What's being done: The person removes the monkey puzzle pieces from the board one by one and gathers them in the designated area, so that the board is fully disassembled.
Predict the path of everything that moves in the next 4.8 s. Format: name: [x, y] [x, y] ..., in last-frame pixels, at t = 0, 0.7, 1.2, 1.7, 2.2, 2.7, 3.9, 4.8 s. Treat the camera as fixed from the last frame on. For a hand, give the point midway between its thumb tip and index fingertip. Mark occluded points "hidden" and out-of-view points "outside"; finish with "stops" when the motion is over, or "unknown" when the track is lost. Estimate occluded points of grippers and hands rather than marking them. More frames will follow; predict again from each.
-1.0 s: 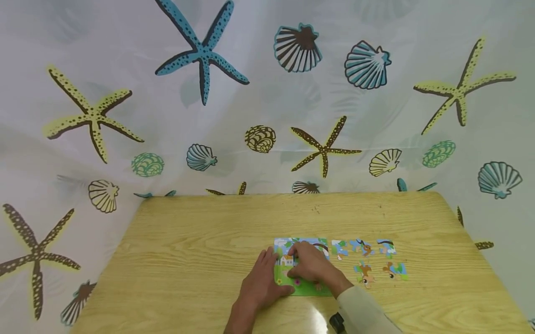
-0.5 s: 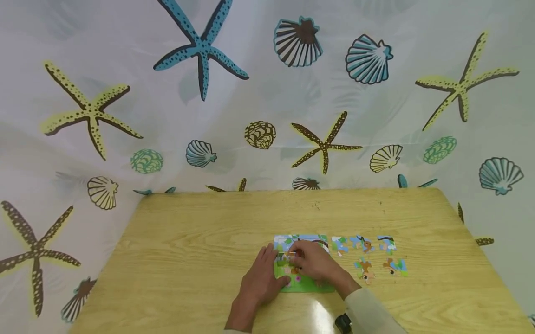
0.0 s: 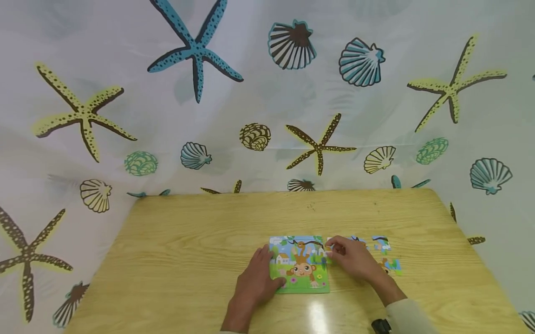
puzzle piece with white house: [318, 257] [335, 268] hidden hidden hidden hidden [343, 272] [343, 272]
green corner puzzle piece with yellow flower: [318, 282] [318, 282] [316, 280] [316, 279] [316, 281] [318, 282] [390, 291] [397, 297]
right hand: [306, 242] [313, 256] [293, 263] [292, 264] [292, 267] [296, 259] [358, 268] [291, 265]

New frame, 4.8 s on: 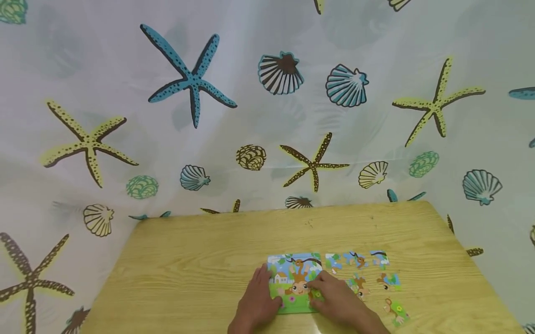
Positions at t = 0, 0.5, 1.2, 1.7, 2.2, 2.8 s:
green puzzle piece with pink flower: [296, 301] [295, 301] [304, 299] [351, 311] [363, 316] [369, 315]
right hand: [290, 281] [284, 285] [292, 281] [332, 291] [339, 294] [280, 284]

